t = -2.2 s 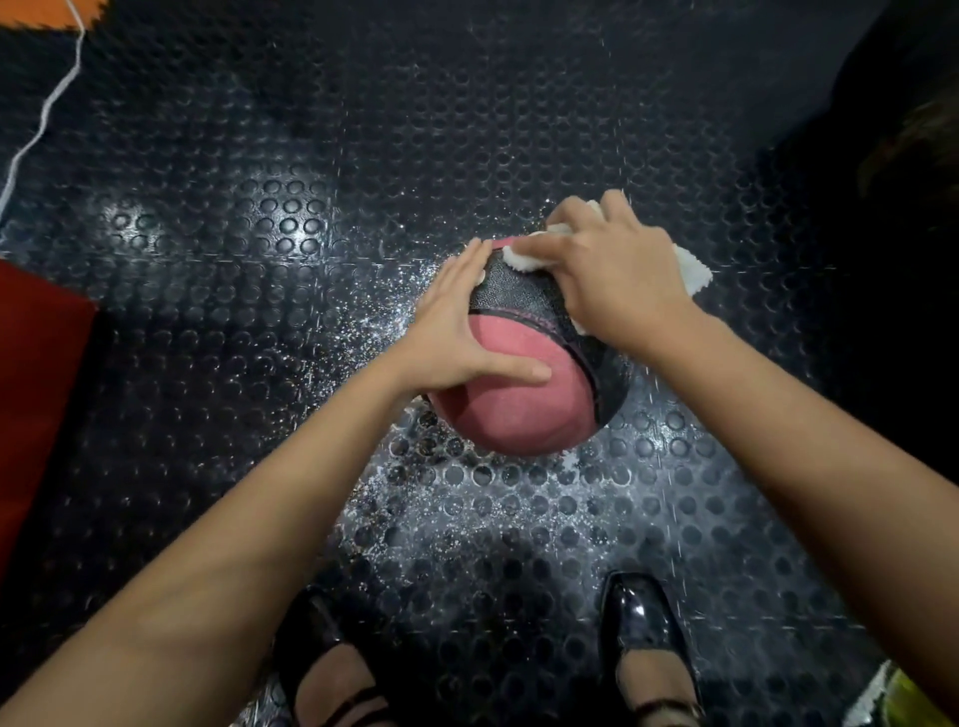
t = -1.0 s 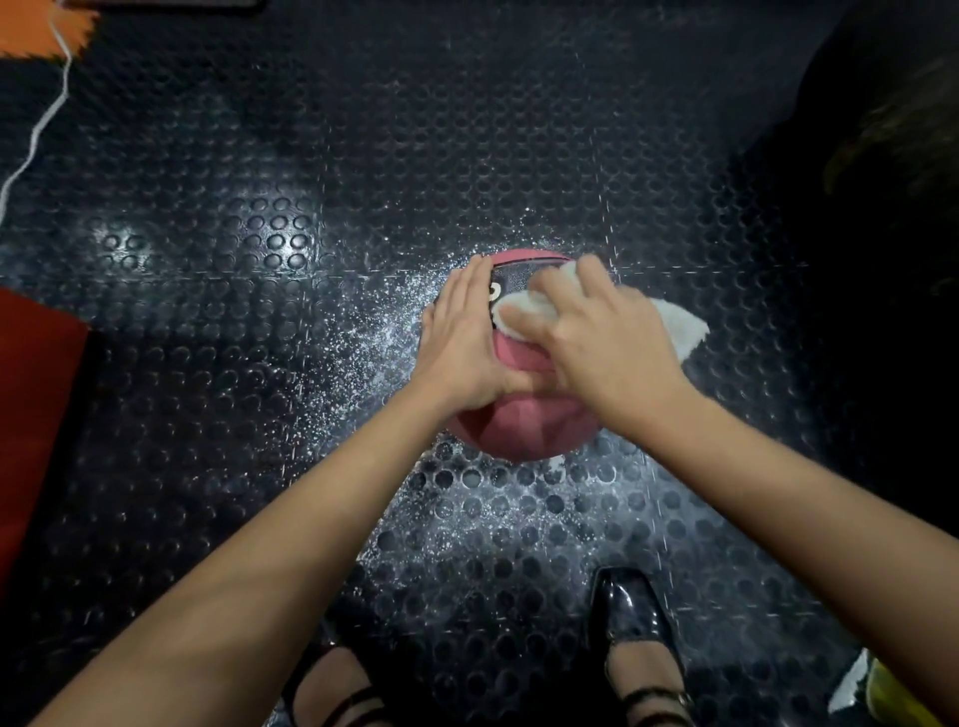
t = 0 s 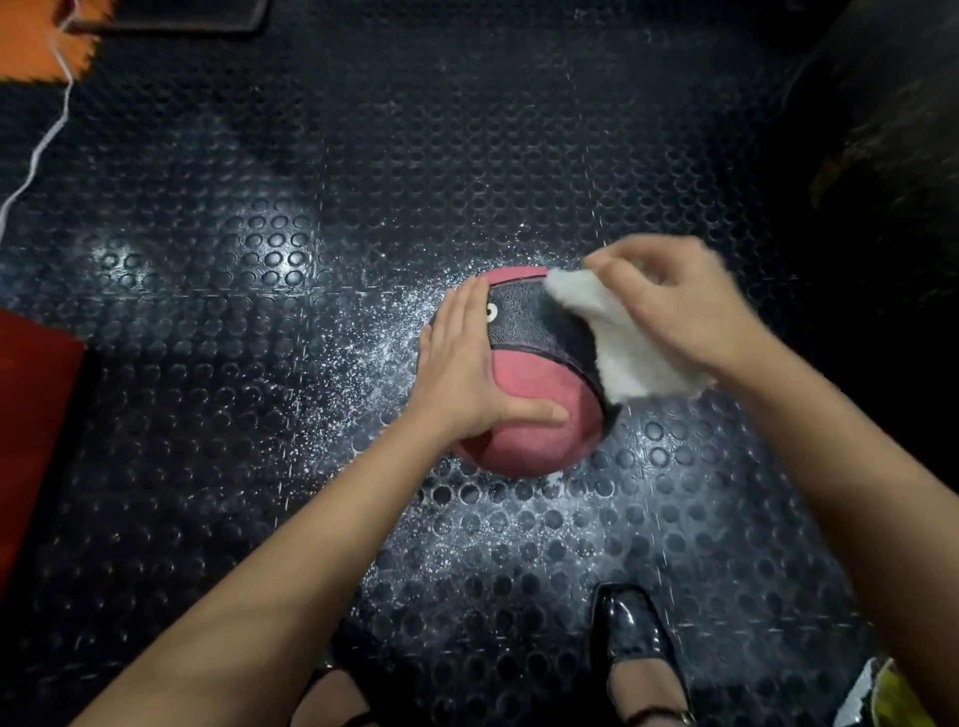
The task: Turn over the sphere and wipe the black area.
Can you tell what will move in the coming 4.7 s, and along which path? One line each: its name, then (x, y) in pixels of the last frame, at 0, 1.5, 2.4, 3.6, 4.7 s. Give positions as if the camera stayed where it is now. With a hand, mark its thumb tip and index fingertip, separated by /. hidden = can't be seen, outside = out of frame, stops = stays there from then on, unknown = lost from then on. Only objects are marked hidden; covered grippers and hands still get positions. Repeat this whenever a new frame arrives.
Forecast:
pink and black medicine ball: (521, 370) (525, 373) (547, 372) stops
white cleaning cloth: (625, 340) (542, 286) (579, 274) (547, 274) (568, 333)
left hand: (572, 420)/(484, 274) (581, 413)/(490, 274) (610, 413)/(514, 271) (607, 417)/(500, 276) (603, 407)/(523, 271)
right hand: (585, 267)/(573, 264) (513, 294)/(502, 264) (549, 276)/(558, 252) (522, 277)/(523, 256) (547, 327)/(540, 298)

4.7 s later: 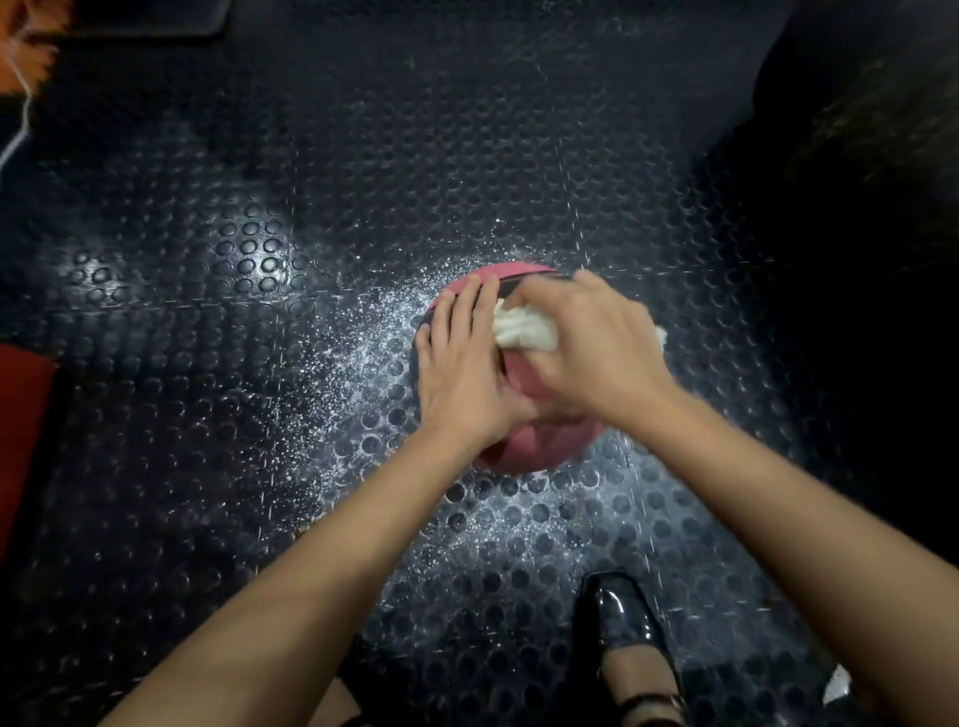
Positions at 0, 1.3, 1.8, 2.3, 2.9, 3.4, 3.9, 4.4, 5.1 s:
white cleaning cloth: (536, 328) (578, 336) (534, 337) (572, 336) (531, 332) (552, 324) (575, 313) (527, 289) (533, 267)
left hand: (578, 400)/(491, 267) (573, 399)/(482, 268) (544, 394)/(478, 270) (552, 400)/(465, 270) (540, 406)/(462, 272) (554, 410)/(470, 272) (561, 421)/(478, 276) (571, 418)/(485, 274) (573, 423)/(490, 278)
right hand: (514, 323)/(507, 294) (559, 337)/(554, 306) (512, 343)/(516, 319) (554, 343)/(549, 314) (512, 343)/(513, 313) (530, 327)/(528, 299) (546, 310)/(555, 289) (500, 289)/(508, 267) (512, 276)/(515, 252)

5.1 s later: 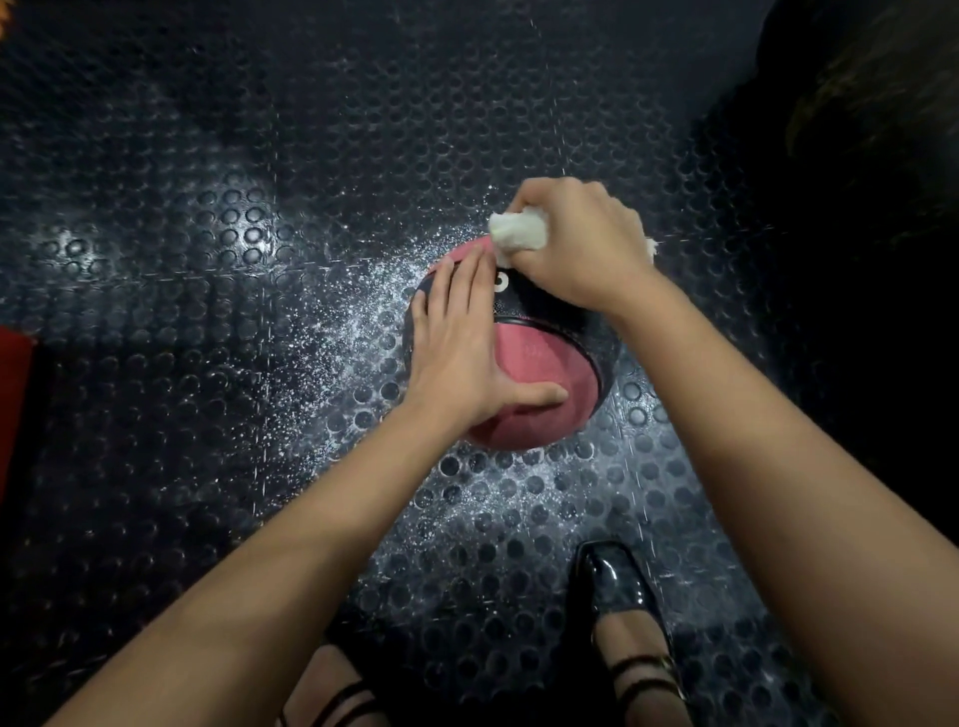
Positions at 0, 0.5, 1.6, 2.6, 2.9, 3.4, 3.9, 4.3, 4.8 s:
pink and black medicine ball: (515, 340) (498, 341) (494, 340) (484, 335) (482, 336) (479, 333) (476, 332) (479, 332) (467, 341)
white cleaning cloth: (527, 232) (567, 241) (543, 315) (533, 257) (527, 278) (522, 296) (528, 284) (536, 236) (506, 233)
left hand: (568, 393)/(483, 245) (559, 390)/(487, 231) (546, 379)/(474, 233) (549, 381)/(479, 227) (542, 386)/(474, 228) (532, 379)/(471, 226) (533, 378)/(460, 227) (540, 369)/(467, 228) (525, 375)/(447, 229)
right hand: (505, 242)/(509, 217) (528, 248)/(545, 225) (529, 323)/(520, 287) (509, 255)/(516, 233) (508, 277)/(505, 247) (513, 310)/(510, 274) (512, 285)/(510, 255) (510, 237)/(522, 224) (476, 243)/(484, 220)

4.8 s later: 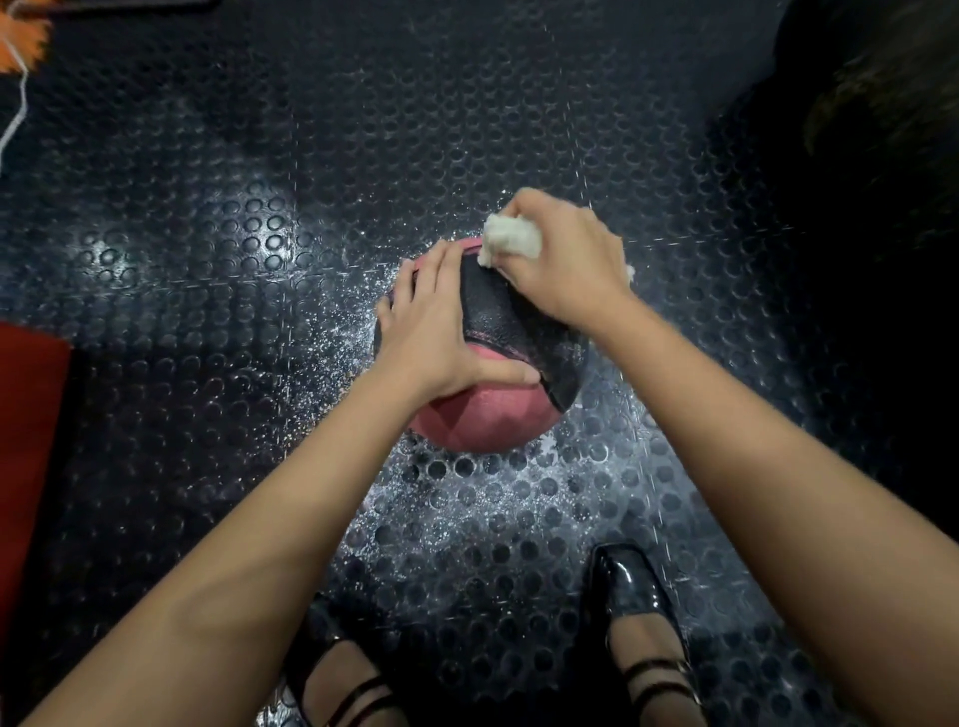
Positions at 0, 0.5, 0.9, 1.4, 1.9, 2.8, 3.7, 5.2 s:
white cleaning cloth: (518, 238) (526, 227) (518, 235) (525, 252) (537, 234) (520, 241) (544, 263) (523, 299)
right hand: (490, 249)/(497, 226) (500, 235)/(507, 216) (489, 242)/(499, 224) (505, 256)/(507, 236) (503, 242)/(517, 223) (484, 254)/(500, 231) (514, 260)/(522, 243) (511, 306)/(496, 274)

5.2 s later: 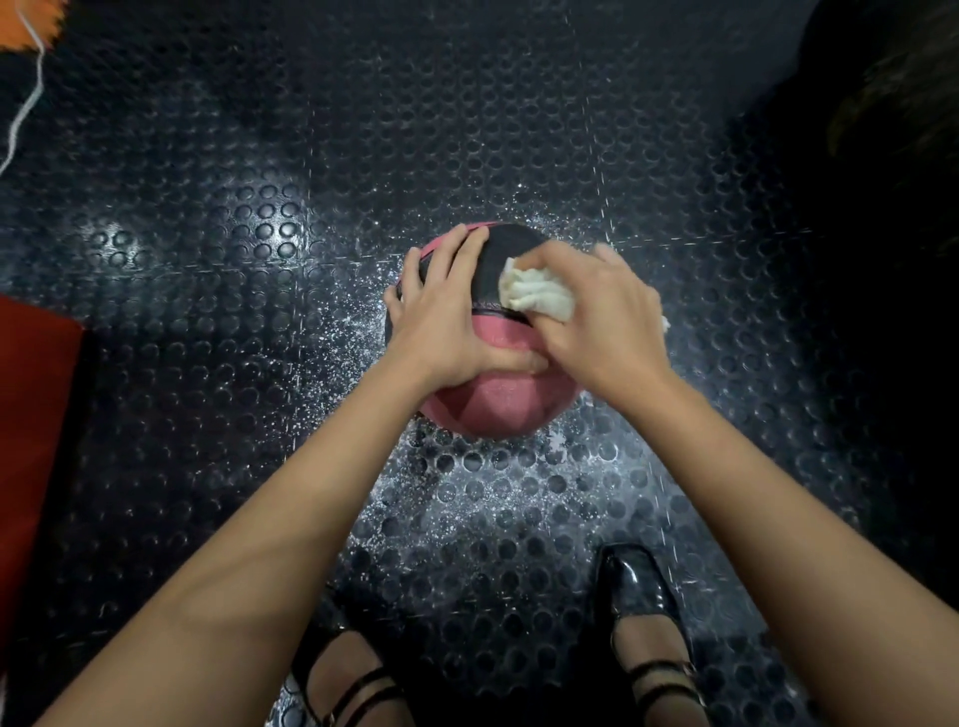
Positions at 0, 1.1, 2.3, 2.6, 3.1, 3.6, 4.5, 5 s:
pink and black medicine ball: (491, 330) (486, 331) (489, 333) (488, 334) (487, 338) (490, 354) (488, 359) (486, 361)
white cleaning cloth: (544, 292) (549, 306) (574, 274) (573, 261) (557, 258) (533, 282) (513, 268) (559, 257)
left hand: (542, 361)/(482, 223) (538, 368)/(465, 227) (544, 377)/(477, 230) (540, 378)/(472, 232) (541, 385)/(479, 237) (556, 399)/(487, 244) (554, 410)/(477, 257) (548, 413)/(472, 258)
right hand: (531, 299)/(517, 267) (541, 318)/(527, 279) (544, 268)/(552, 245) (547, 261)/(549, 239) (532, 262)/(536, 242) (515, 284)/(510, 259) (488, 270)/(491, 252) (525, 261)/(541, 244)

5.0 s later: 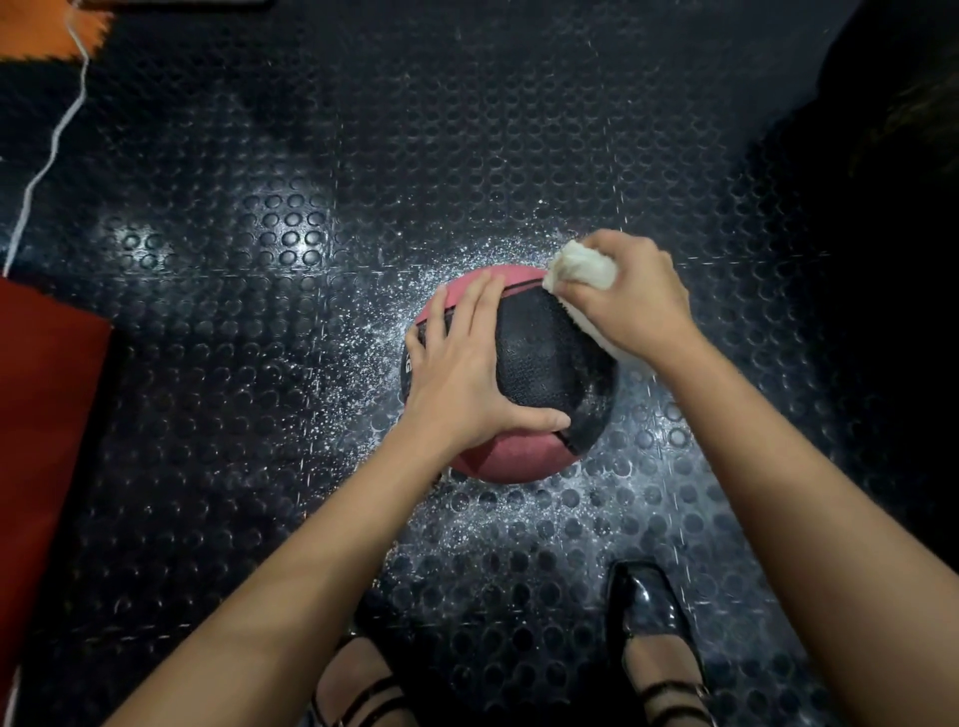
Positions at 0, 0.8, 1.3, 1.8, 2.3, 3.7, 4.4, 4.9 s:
pink and black medicine ball: (509, 373) (500, 353) (498, 347) (483, 343) (476, 343) (482, 348) (485, 358) (493, 355)
white cleaning cloth: (584, 274) (547, 297) (525, 293) (527, 329) (537, 329) (519, 255) (519, 250) (538, 260)
left hand: (569, 427)/(499, 272) (551, 405)/(495, 246) (546, 395)/(483, 240) (535, 380)/(447, 241) (529, 380)/(440, 243) (543, 385)/(468, 240) (549, 392)/(466, 251) (563, 381)/(485, 240)
right hand: (551, 277)/(567, 261) (535, 302)/(526, 272) (521, 301)/(508, 270) (524, 339)/(516, 306) (535, 341)/(531, 307) (500, 252)/(495, 235) (503, 257)/(495, 236) (520, 258)/(515, 249)

